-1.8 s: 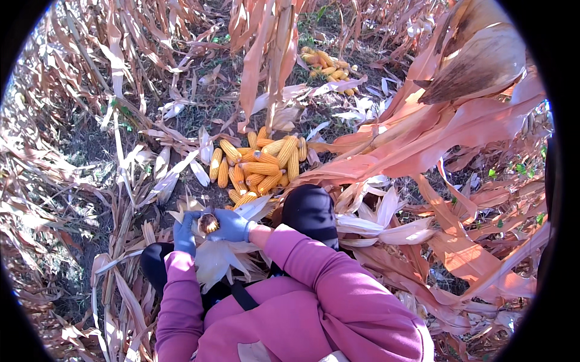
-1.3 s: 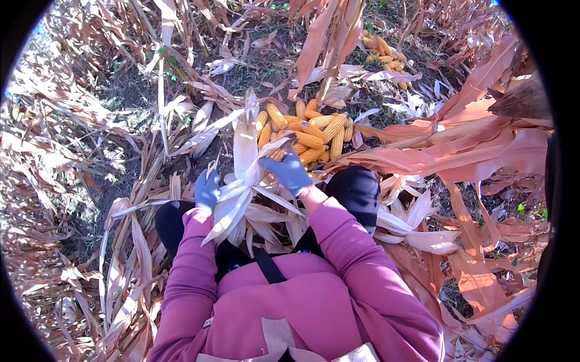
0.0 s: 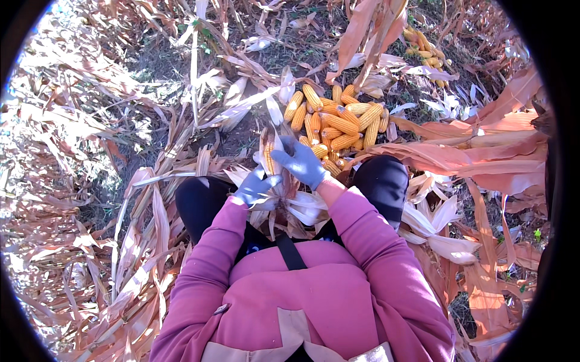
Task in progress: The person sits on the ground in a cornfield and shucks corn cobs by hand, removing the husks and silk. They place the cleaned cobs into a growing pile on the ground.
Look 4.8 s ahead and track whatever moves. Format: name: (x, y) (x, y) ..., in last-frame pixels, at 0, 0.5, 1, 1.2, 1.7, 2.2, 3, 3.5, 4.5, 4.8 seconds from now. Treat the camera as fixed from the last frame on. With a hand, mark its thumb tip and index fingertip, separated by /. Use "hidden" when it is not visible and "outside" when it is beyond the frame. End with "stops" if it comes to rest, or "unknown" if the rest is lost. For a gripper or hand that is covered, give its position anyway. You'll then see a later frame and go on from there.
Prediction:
yellow corn cob: (270, 157) (279, 167) (267, 157) (258, 145) (236, 138) (281, 157) (268, 151) (237, 142) (260, 151) (261, 152)
bunch of pale corn husks: (283, 197) (273, 187) (278, 133) (305, 140) (278, 144) (293, 188) (293, 182) (283, 162) (297, 177) (301, 180)
left hand: (279, 178)/(279, 166) (284, 185)/(278, 169) (276, 155)/(272, 146) (263, 141)/(264, 135) (236, 131)/(236, 125) (290, 164)/(283, 148) (270, 147)/(269, 142) (225, 129)/(225, 125) (257, 138)/(254, 130) (259, 136)/(256, 130)
right hand: (275, 152)/(276, 147) (285, 142)/(287, 147) (299, 131)/(288, 133) (298, 130)/(285, 138) (273, 172)/(279, 167) (281, 147)/(282, 142) (296, 133)/(287, 150) (287, 155)/(292, 168) (260, 181)/(264, 150) (263, 183)/(269, 152)

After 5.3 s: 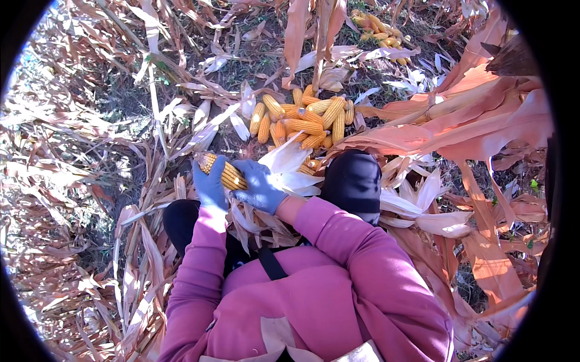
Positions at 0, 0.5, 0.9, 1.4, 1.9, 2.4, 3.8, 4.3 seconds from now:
yellow corn cob: (223, 172) (243, 163) (243, 163) (243, 163) (243, 164) (243, 165) (249, 151) (268, 133)
bunch of pale corn husks: (279, 170) (266, 191) (262, 194) (261, 194) (262, 194) (261, 196) (262, 201) (267, 191)
left hand: (220, 159)/(212, 155) (206, 188)/(212, 165) outside outside outside unknown
right hand: (234, 193)/(233, 164) (237, 186)/(246, 160) (240, 188)/(247, 160) (240, 188)/(249, 161) (240, 190)/(248, 164) (240, 190)/(248, 164) (241, 178)/(245, 162) (257, 145)/(259, 138)

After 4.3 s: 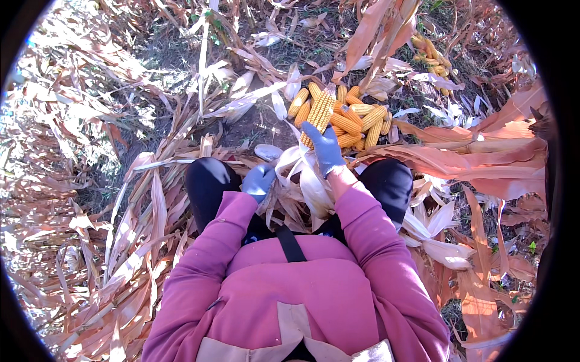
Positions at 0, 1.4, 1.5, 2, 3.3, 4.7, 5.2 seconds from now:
yellow corn cob: (318, 118) (300, 124) (298, 126) (300, 126) (280, 137) (267, 136) (304, 142)
bunch of pale corn husks: (299, 174) (290, 185) (288, 184) (290, 186) (298, 182) (292, 186) (288, 199)
left hand: (275, 169)/(273, 169) (285, 162)/(279, 153) (286, 162)/(280, 159) (280, 161)/(276, 162) (288, 136)/(281, 125) (245, 102)/(259, 112) (319, 157)/(307, 131)
right hand: (305, 126)/(307, 120) (291, 137)/(291, 126) (289, 141)/(289, 128) (290, 142)/(290, 127) (273, 160)/(280, 137) (269, 167)/(266, 154) (267, 185)/(260, 173)

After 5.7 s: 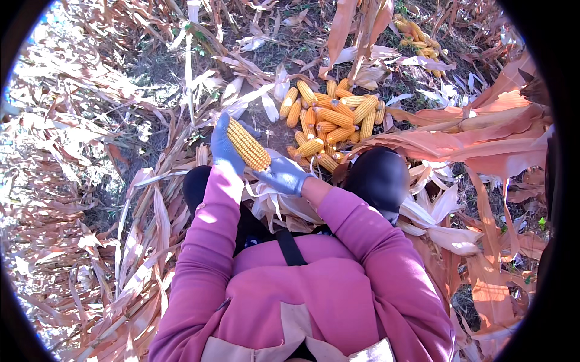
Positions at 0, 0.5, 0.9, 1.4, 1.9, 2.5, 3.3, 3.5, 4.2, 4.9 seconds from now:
yellow corn cob: (246, 144) (250, 145) (194, 143) (213, 138) (225, 132) (247, 132) (264, 137) (267, 143) (358, 156) (301, 167)
bunch of pale corn husks: (279, 190) (281, 199) (270, 219) (428, 182) (428, 216) stops
left hand: (221, 113)/(238, 120) (252, 127)/(248, 126) (190, 129)/(190, 132) (199, 130)/(214, 129) (206, 128)/(221, 124) (245, 122)/(244, 120) (264, 140)/(271, 130) (266, 141)/(272, 133) (254, 130)/(260, 132) (243, 103)/(248, 105)
right hand: (253, 173)/(246, 161) (259, 178)/(262, 172) (244, 213)/(251, 203) (459, 146)/(456, 155) (292, 186)/(288, 169) (253, 178)/(252, 181) (259, 163)/(265, 145) (257, 161)/(259, 158) (351, 148)/(347, 158) (296, 171)/(305, 174)

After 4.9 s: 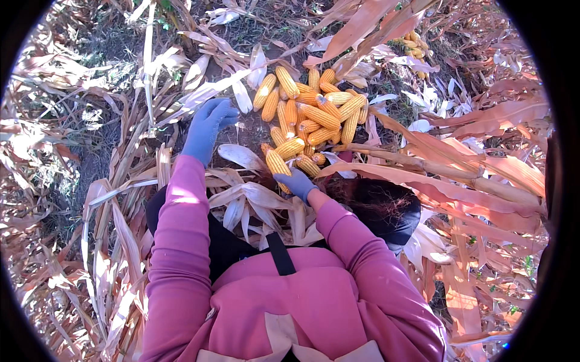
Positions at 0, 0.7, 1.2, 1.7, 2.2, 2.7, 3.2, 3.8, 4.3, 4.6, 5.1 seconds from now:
left hand: (224, 103)/(228, 102) (230, 110)/(237, 106) (262, 151)/(263, 141) (263, 157)/(260, 145) (247, 141)/(240, 141) (218, 120)/(213, 122) (205, 115)/(191, 106) (207, 114)/(193, 106) (221, 116)/(212, 115) (243, 125)/(242, 126) (247, 124)/(241, 125)
right hand: (275, 176)/(282, 176) (319, 96)/(328, 85) (319, 94)/(317, 90) (261, 156)/(261, 155) (303, 181)/(300, 172) (306, 178)/(300, 164) (305, 162)/(297, 153) (300, 159)/(293, 152) (298, 172)/(293, 160) (297, 181)/(292, 167) (292, 182)/(287, 169)

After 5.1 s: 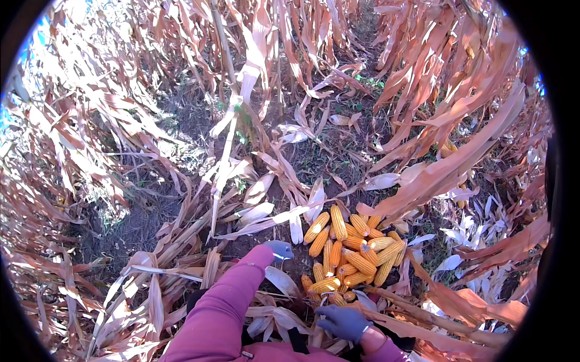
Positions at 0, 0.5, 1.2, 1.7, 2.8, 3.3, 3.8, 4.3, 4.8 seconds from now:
left hand: (293, 257)/(288, 254) (311, 315)/(315, 309) (314, 294)/(314, 285) (310, 303)/(309, 296) (270, 241)/(271, 237) (265, 261)/(266, 252) (277, 284)/(277, 274) (280, 291)/(282, 281) (288, 303)/(290, 292)
right hand: (319, 324)/(318, 311) (315, 320)/(316, 310) (314, 317)/(313, 308) (325, 311)/(328, 305) (290, 328)/(295, 319) (285, 302)/(299, 288) (278, 328)/(279, 324) (337, 244)/(345, 235) (334, 229)/(346, 216)

